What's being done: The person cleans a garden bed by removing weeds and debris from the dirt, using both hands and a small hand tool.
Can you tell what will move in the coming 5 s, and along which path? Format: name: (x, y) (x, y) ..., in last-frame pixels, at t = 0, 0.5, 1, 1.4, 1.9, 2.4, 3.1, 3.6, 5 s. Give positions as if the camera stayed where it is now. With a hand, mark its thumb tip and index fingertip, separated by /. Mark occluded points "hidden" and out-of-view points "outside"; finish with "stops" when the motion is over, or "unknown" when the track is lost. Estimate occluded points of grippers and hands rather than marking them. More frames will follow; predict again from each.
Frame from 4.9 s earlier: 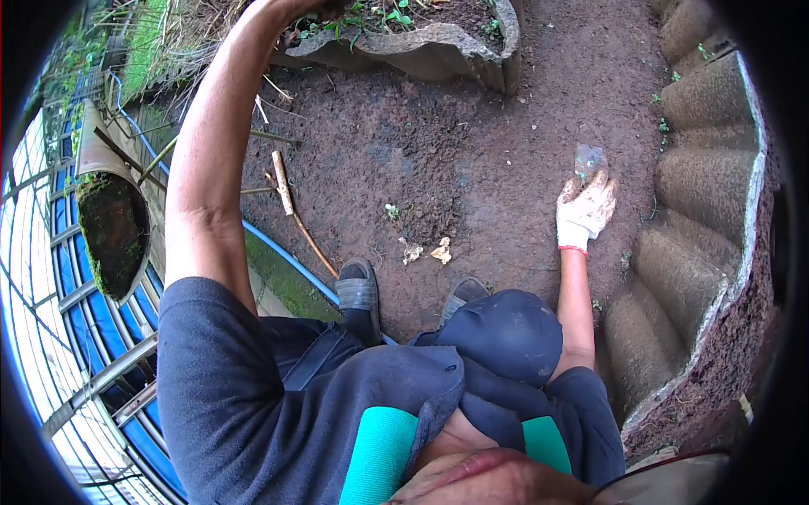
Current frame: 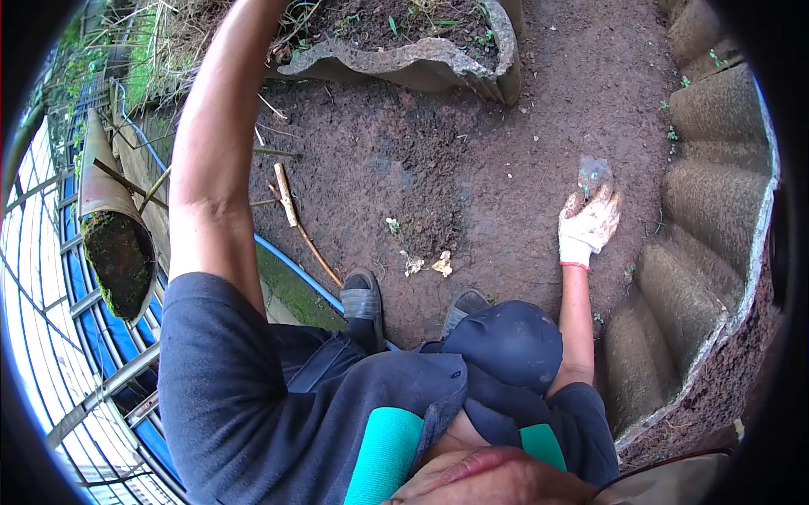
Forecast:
small metal hand trowel: hidden hidden (595, 176) (597, 177) (597, 178) (596, 177) (595, 173) (593, 174) (561, 230)
handful of green weeds: hidden hidden hidden hidden (338, 22) hidden hidden (398, 10) outside

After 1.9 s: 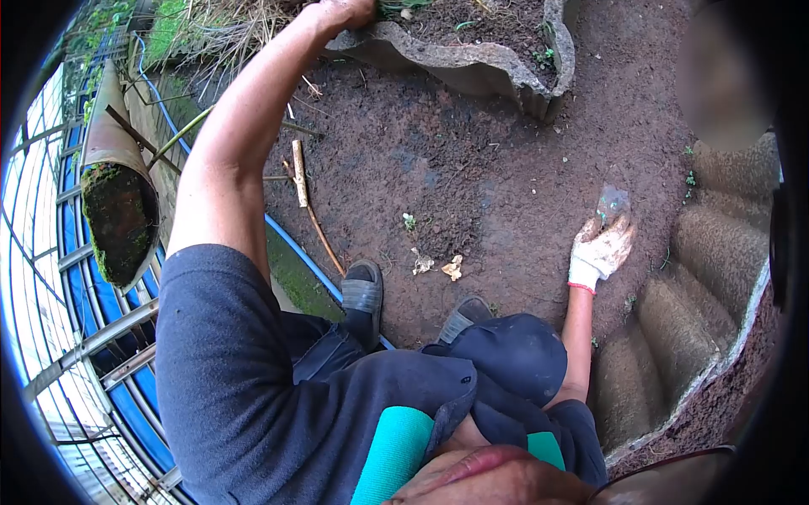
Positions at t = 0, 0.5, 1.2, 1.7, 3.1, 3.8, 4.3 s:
small metal hand trowel: (612, 207) (611, 205) (611, 201) (609, 203) (570, 250) (582, 280) (574, 287)
handful of green weeds: (387, 8) hidden hidden (460, 8) outside (555, 494) (555, 494)
left hand: (362, 9)/(356, 10) (377, 20)/(359, 22) outside (493, 26)/(493, 10) outside (619, 504)/(624, 501) (624, 327)/(637, 302)
right hand: (594, 218)/(627, 213) (595, 218)/(627, 213) (595, 219)/(626, 213) (594, 218)/(627, 213) (550, 308)/(581, 300) (554, 349)/(572, 340) (633, 467)/(643, 471)

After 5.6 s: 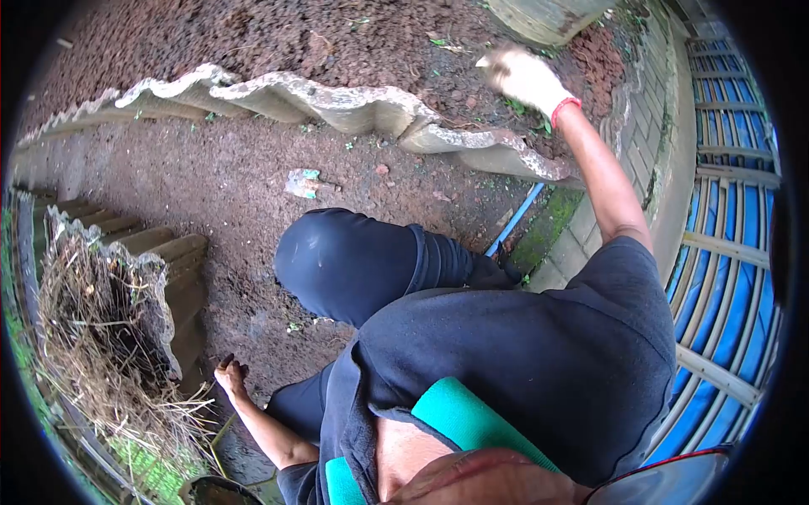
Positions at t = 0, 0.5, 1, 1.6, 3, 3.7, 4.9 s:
small metal hand trowel: (307, 184) (307, 184) (307, 184) (307, 184) (307, 184) (307, 184) (268, 206)
clump of loose soil and leaf debris: (296, 336) (296, 336) (296, 336) (258, 298) (484, 75) (456, 90) hidden
left hand: (232, 361)/(231, 354) (242, 339)/(231, 349) (300, 326)/(298, 349) (254, 309)/(261, 308) (244, 339)/(245, 339) (262, 336)/(264, 339) (288, 341)/(278, 346)
right hand: (499, 74)/(498, 59) (267, 221)/(254, 208) (231, 308)/(213, 308) (252, 293)/(248, 295) (509, 80)/(505, 66) (489, 92)/(476, 80) (279, 217)/(276, 210)

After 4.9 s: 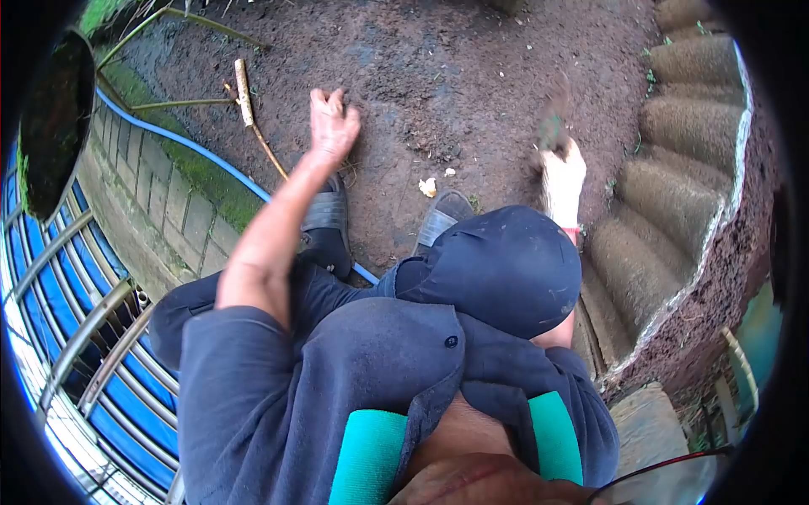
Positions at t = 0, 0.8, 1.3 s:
small metal hand trowel: (552, 130) (443, 5) (393, 0)
left hand: (351, 111)/(340, 93) (231, 196)/(235, 191) (235, 195)/(241, 190)
right hand: (540, 147)/(545, 138) (450, 19)/(460, 9) (392, 21)/(405, 13)

